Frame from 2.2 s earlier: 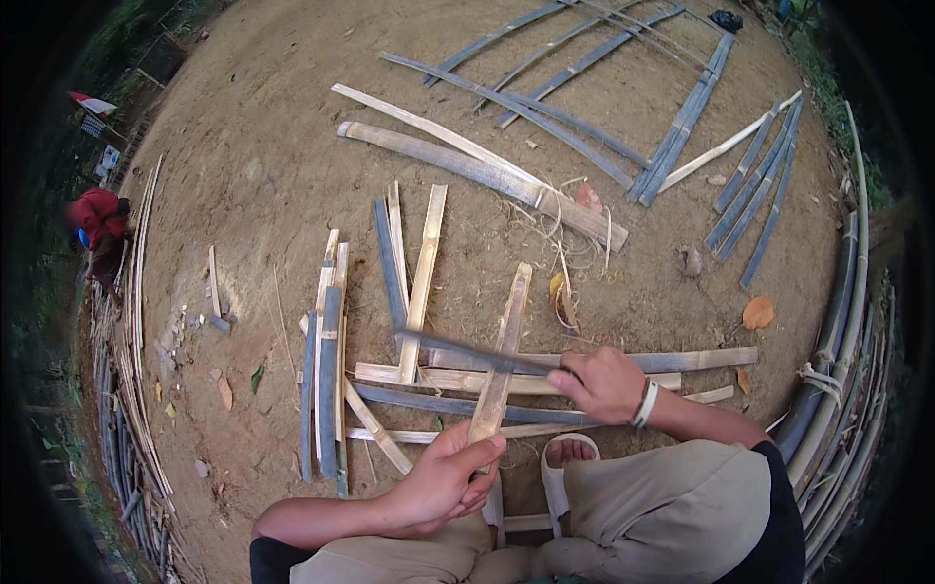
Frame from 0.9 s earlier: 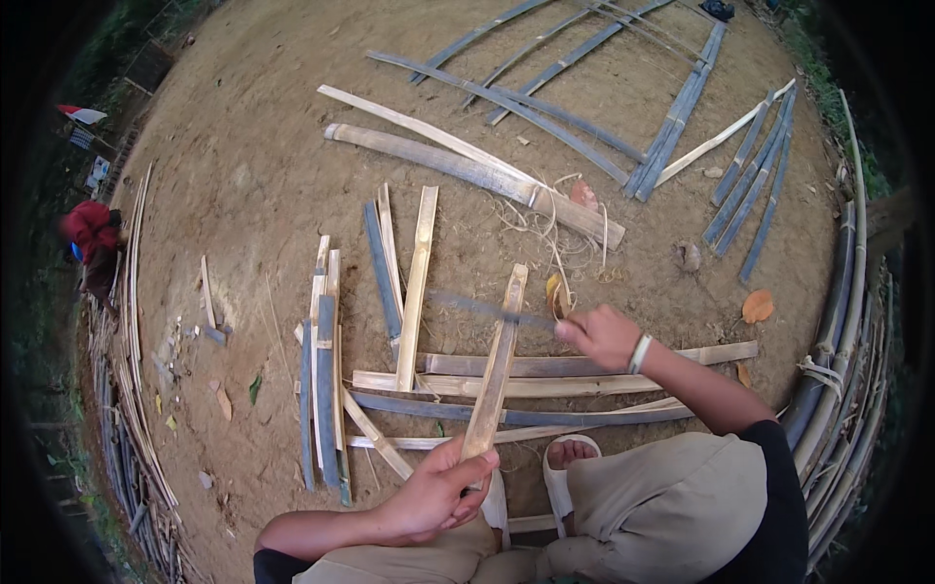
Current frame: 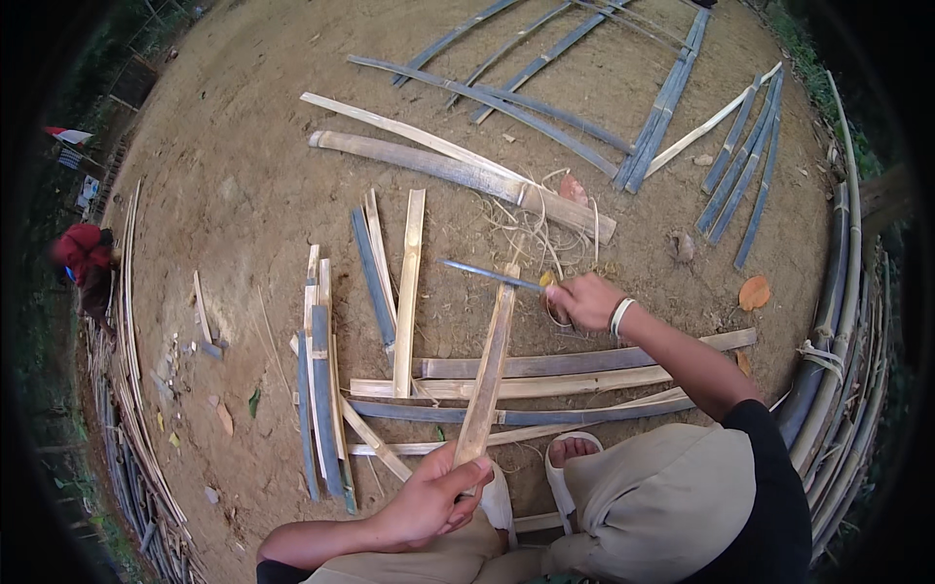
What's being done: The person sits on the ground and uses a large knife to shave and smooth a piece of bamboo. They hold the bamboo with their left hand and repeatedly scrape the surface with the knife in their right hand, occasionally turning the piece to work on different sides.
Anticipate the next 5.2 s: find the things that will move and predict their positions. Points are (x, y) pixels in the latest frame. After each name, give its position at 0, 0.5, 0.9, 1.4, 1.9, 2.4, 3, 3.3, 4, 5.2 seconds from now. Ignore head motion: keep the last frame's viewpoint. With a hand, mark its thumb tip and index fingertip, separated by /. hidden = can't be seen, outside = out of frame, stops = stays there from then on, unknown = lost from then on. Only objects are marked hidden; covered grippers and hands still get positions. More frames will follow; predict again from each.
large knife: (514, 282) (531, 281) (529, 300) (523, 311) (505, 345) (499, 338) (503, 303) (525, 279) (517, 300) (522, 308)
left hand: (488, 462)/(483, 477) (487, 459)/(482, 477) (482, 460)/(485, 470) (479, 456)/(482, 468) (482, 465)/(483, 473) (488, 464)/(485, 472) (488, 469)/(491, 463) (488, 471)/(490, 468) (488, 463)/(490, 468) (469, 450)/(482, 471)
right hand: (542, 301)/(563, 313) (565, 300)/(583, 313) (573, 311)/(594, 319) (568, 326)/(588, 332) (553, 350)/(572, 348) (553, 337)/(578, 342) (550, 314)/(575, 320) (556, 299)/(582, 310) (566, 298)/(589, 309) (568, 323)/(586, 330)

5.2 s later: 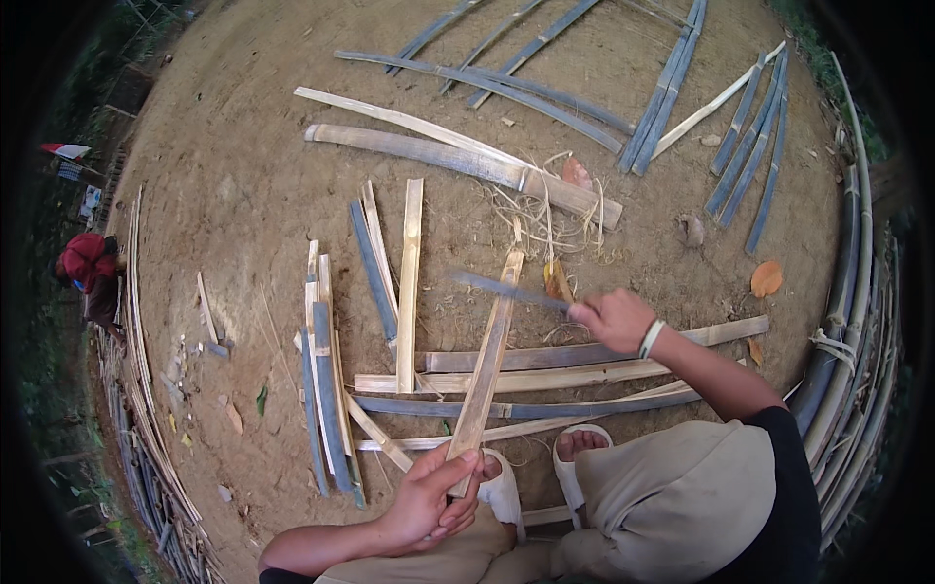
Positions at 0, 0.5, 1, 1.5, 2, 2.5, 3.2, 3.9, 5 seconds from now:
large knife: (526, 295) (534, 259) (460, 308) (479, 244) (463, 435) (490, 382) (512, 334) (499, 343) (522, 354)
short flat bamboo slat: (486, 368) (477, 368) (452, 347) (413, 359) (476, 375) (494, 378) (495, 375) (470, 397) (462, 401)
left hand: (470, 448)/(484, 469) (451, 446)/(469, 465) (409, 400)/(428, 365) (318, 391)/(322, 380) (449, 461)/(462, 470) (486, 469)/(488, 479) (486, 466)/(489, 477) (459, 480)/(466, 494) (440, 479)/(451, 493)
right hand: (573, 310)/(593, 316) (569, 302)/(579, 316) (514, 412)/(512, 380) (521, 308)/(537, 299) (524, 441)/(546, 422) (541, 398)/(567, 385) (553, 363)/(578, 355) (554, 355)/(575, 353) (575, 370)/(598, 370)

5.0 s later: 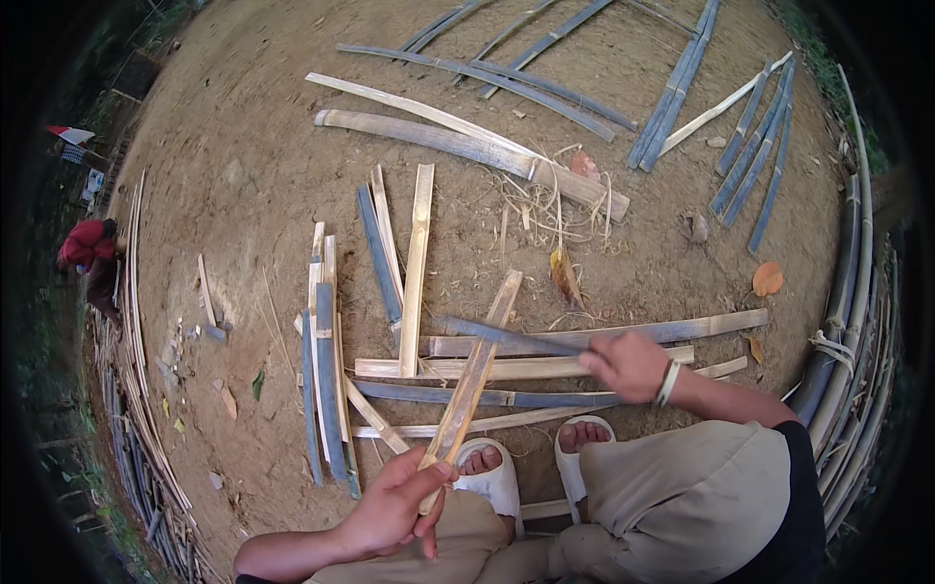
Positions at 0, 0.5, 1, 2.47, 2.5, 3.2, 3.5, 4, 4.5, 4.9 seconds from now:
large knife: (529, 342) (554, 305) (535, 319) (441, 472) (440, 472) (472, 388) (502, 334) (508, 308) (545, 268) (459, 454)
left hand: (445, 463)/(456, 479) (441, 460)/(453, 479) (438, 459)/(449, 477) (417, 439)/(440, 478) (421, 439)/(443, 476) (441, 441)/(448, 467) (443, 442)/(446, 466) (431, 439)/(438, 466) (416, 425)/(454, 452) (426, 439)/(451, 466)
right hand: (582, 359)/(604, 362) (592, 327)/(610, 332) (581, 347)/(598, 350) (526, 457)/(537, 427) (525, 456)/(536, 426) (536, 398)/(556, 388) (556, 350)/(572, 350) (567, 318)/(582, 328) (579, 287)/(597, 304) (541, 437)/(557, 417)

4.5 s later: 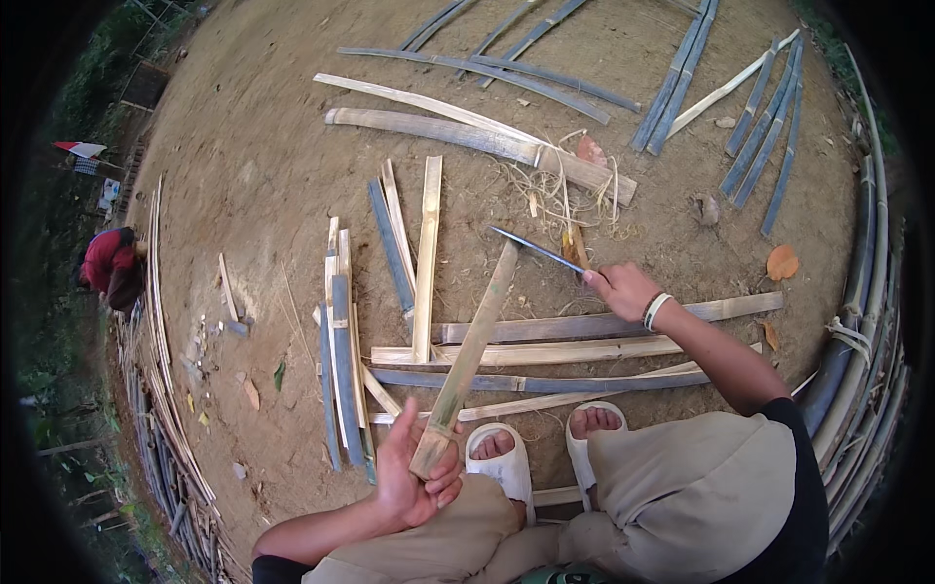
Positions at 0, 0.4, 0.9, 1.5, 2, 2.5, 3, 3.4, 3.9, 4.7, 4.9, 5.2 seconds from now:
large knife: (552, 255) (464, 438) (499, 330) (504, 319) (527, 283) (549, 261) (512, 233) (506, 252) (469, 222) (467, 381) (463, 380) (483, 353)
short flat bamboo slat: (467, 359) (473, 352) (474, 355) (474, 355) (476, 351) (472, 350) (491, 317) (460, 298) (436, 318) (496, 347) (498, 349) (494, 356)
left hand: (421, 409)/(457, 435) (431, 423)/(455, 449) (434, 421)/(460, 440) (435, 417)/(458, 439) (434, 415)/(460, 437) (427, 415)/(453, 437) (503, 428)/(519, 416) (376, 316)/(385, 280) (372, 346)/(372, 325) (442, 438)/(444, 427) (450, 435)/(442, 436) (454, 439)/(449, 443)
right hand: (586, 273)/(606, 290) (544, 422)/(561, 403) (546, 370)/(568, 365) (550, 350)/(572, 352) (570, 316)/(592, 321) (584, 280)/(606, 298) (512, 338)/(520, 313) (531, 364)/(529, 335) (518, 299)/(508, 274) (528, 392)/(553, 383) (530, 395)/(556, 388) (543, 367)/(567, 366)

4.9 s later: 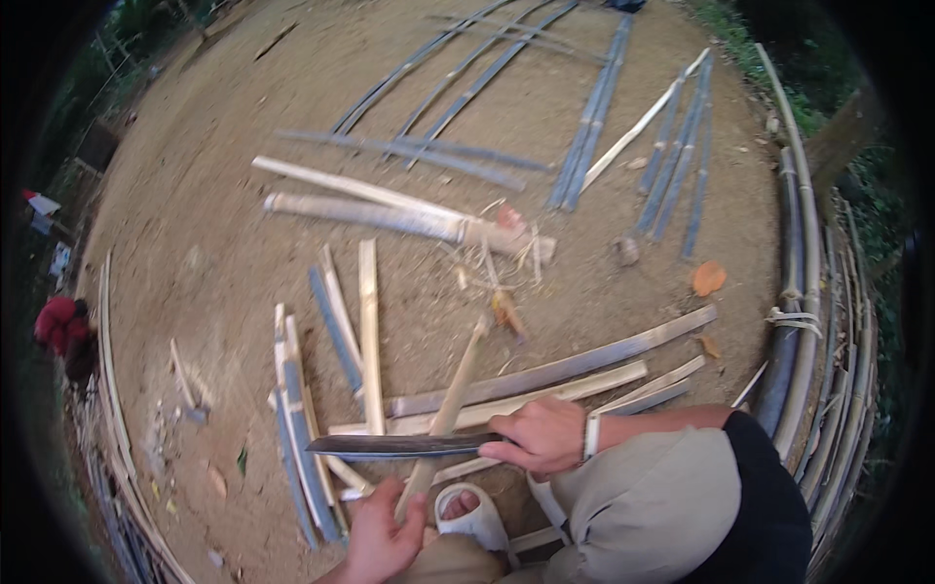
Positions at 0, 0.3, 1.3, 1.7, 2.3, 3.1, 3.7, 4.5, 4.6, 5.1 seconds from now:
large knife: (421, 445) (436, 418) (475, 367) (512, 324) (508, 362) (530, 343) (520, 366) (530, 336) (514, 370) (506, 383)
left hand: (417, 495)/(411, 497) (422, 497)/(418, 503) (423, 504)/(414, 507) (421, 503)/(411, 505) (410, 499)/(409, 510) (398, 490)/(403, 506) (378, 485)/(388, 500) (426, 512)/(409, 511) (426, 514)/(408, 512) (429, 518)/(414, 522)
right hand: (486, 449)/(510, 440) (493, 422)/(517, 418) (533, 363)/(556, 372) (543, 343)/(565, 356) (551, 369)/(570, 381) (564, 374)/(582, 384) (566, 377)/(582, 389) (569, 357)/(588, 361) (565, 371)/(585, 373) (559, 380)/(582, 379)

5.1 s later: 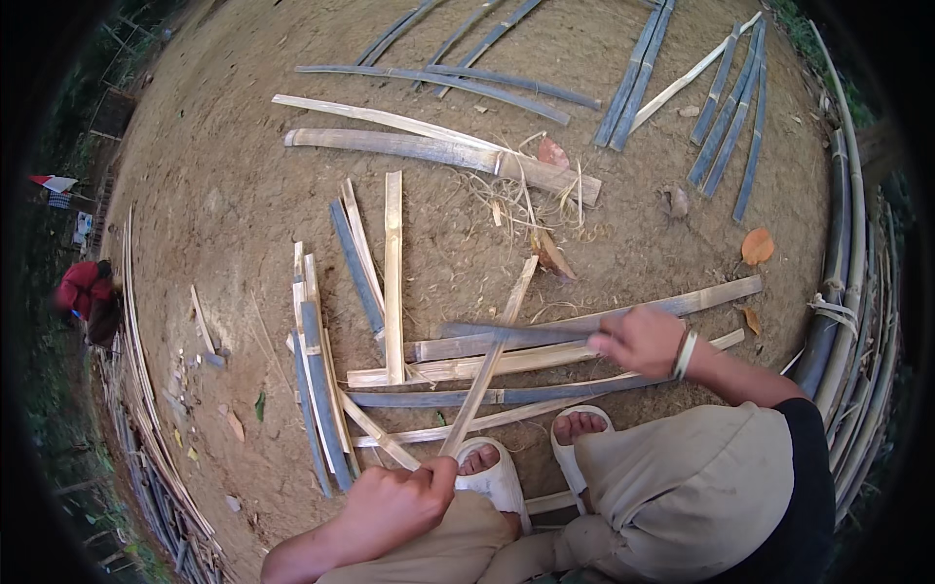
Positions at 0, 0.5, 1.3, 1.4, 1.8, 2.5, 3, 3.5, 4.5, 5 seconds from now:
large knife: (536, 334) (551, 301) (568, 272) (561, 284) (571, 290) (546, 325) (555, 304) (575, 277) stops
short flat bamboo slat: (489, 364) (495, 370) (499, 371) (498, 372) (499, 372) (500, 374) (507, 377) (413, 402) (392, 274) (392, 274)
left hand: (441, 481)/(425, 485) (442, 481)/(436, 479) (458, 479)/(441, 482) (459, 479)/(440, 483) (466, 479)/(441, 481) (462, 481)/(443, 482) (467, 492)/(461, 484) (368, 488)/(354, 490) (343, 399)/(330, 391) (397, 437)/(383, 431)
right hand: (594, 336)/(618, 337) (595, 318)/(618, 323) (604, 295)/(625, 305) (604, 300)/(626, 309) (608, 309)/(628, 320) (596, 343)/(615, 345) (600, 316)/(620, 324) (612, 301)/(632, 308) (603, 302)/(623, 304) (600, 305)/(620, 305)

